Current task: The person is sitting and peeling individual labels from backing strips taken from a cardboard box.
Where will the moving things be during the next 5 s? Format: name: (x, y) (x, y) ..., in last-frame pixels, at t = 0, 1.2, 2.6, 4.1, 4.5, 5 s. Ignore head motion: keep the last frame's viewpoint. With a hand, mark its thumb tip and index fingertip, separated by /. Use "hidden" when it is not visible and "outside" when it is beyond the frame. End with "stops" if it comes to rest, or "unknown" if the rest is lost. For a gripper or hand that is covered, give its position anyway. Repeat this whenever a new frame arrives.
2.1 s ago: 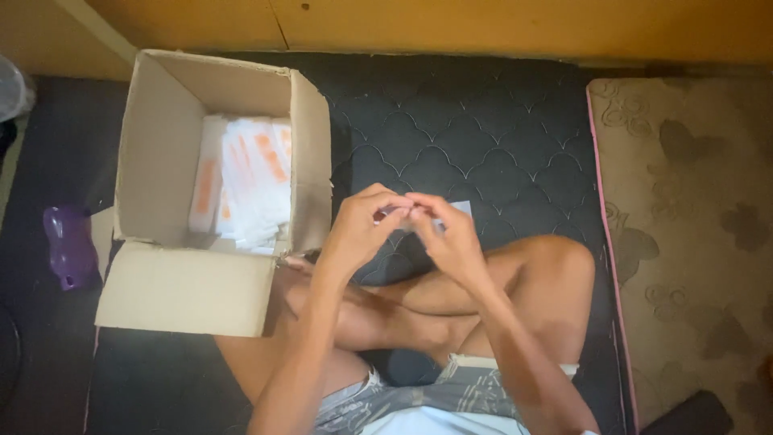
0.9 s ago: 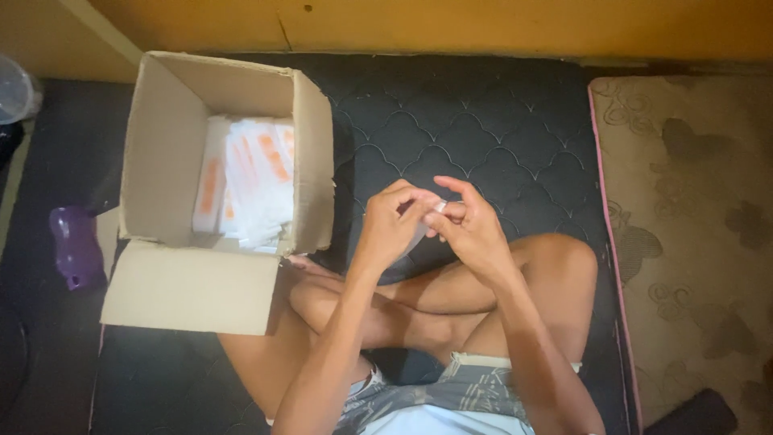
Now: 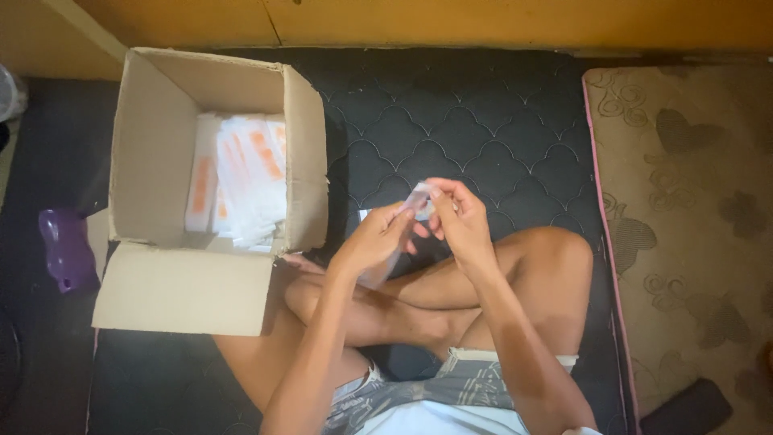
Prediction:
translucent label strip with orange print: (405, 217) (423, 204) (417, 205) (405, 205) (410, 211) (409, 222)
left hand: (410, 211)/(428, 211) (365, 202)/(373, 205) (364, 204)/(369, 206) (355, 209)/(361, 214) (358, 211)/(363, 217) (357, 218)/(360, 225)
right hand: (436, 192)/(429, 183) (480, 182)/(471, 183) (449, 190)/(441, 185) (433, 189)/(430, 198) (437, 200)/(434, 207) (438, 212)/(438, 217)

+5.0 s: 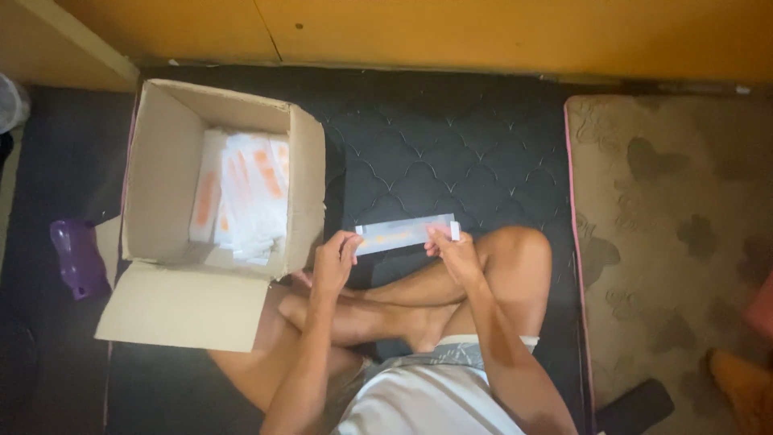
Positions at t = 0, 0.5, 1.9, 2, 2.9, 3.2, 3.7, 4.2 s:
translucent label strip with orange print: (403, 238) (401, 218) (382, 223) (381, 223) (404, 224) stops
left hand: (357, 235)/(360, 241) (353, 224)/(357, 227) (389, 225)/(392, 219) (390, 225)/(393, 219) (354, 234)/(371, 234) (364, 238)/(363, 224) (398, 230)/(397, 230) (353, 240)/(358, 238)
right hand: (429, 229)/(429, 233) (428, 208)/(425, 220) (395, 209)/(386, 209) (395, 211)/(385, 210) (455, 190)/(447, 188) (433, 208)/(435, 189) (411, 215)/(413, 206) (450, 209)/(450, 197)

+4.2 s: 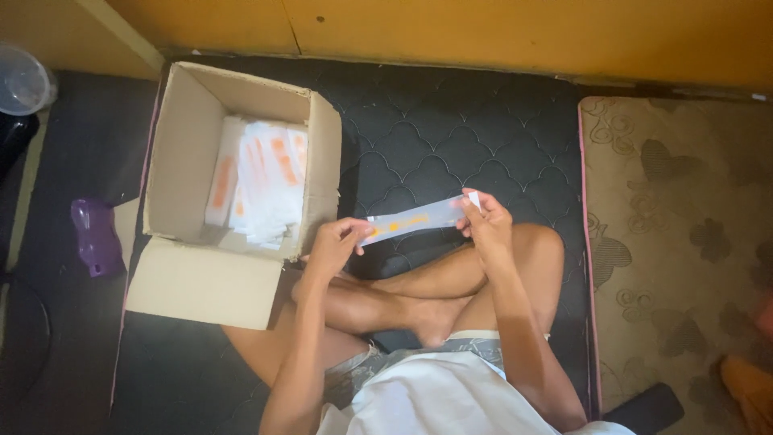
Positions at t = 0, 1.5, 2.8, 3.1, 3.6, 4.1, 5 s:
translucent label strip with orange print: (415, 220) (413, 211) (385, 219) (388, 216) (413, 214) (415, 213) (398, 228)
left hand: (367, 229)/(372, 228) (406, 224)/(407, 219) (358, 198)/(363, 191) (341, 202)/(353, 205) (368, 221)/(367, 217) (379, 223)/(378, 217) (365, 222)/(367, 214)
right hand: (463, 201)/(464, 191) (427, 205)/(421, 200) (401, 233)/(399, 227) (429, 229)/(425, 223) (463, 210)/(470, 192) (444, 209)/(447, 206) (420, 233)/(410, 213)

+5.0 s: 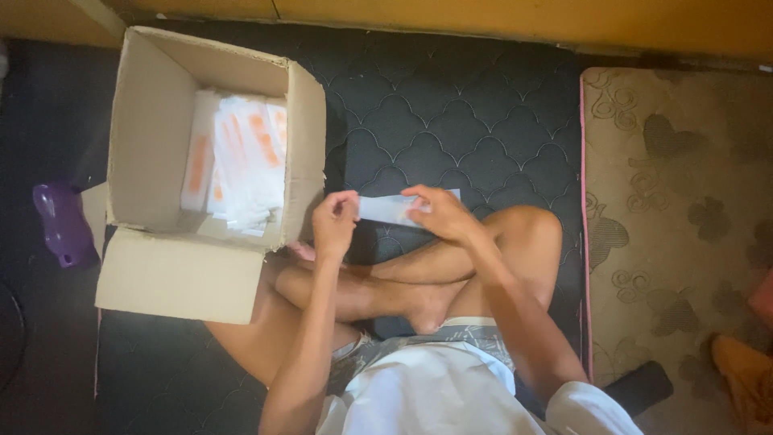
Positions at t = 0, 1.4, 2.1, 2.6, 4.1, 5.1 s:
translucent label strip with orange print: (389, 210) (399, 202) stops
translucent label strip with orange print: hidden hidden hidden (246, 154) (391, 182) (400, 181)
left hand: (353, 203)/(356, 195) (364, 215)/(361, 192) (274, 181)/(263, 180) (275, 196)/(268, 197) (363, 190)/(368, 182) (350, 192)/(361, 186)
right hand: (412, 214)/(401, 194) (433, 214)/(425, 192) (273, 208)/(286, 158) (284, 219)/(292, 164) (415, 184)/(398, 189) (457, 183)/(444, 173)

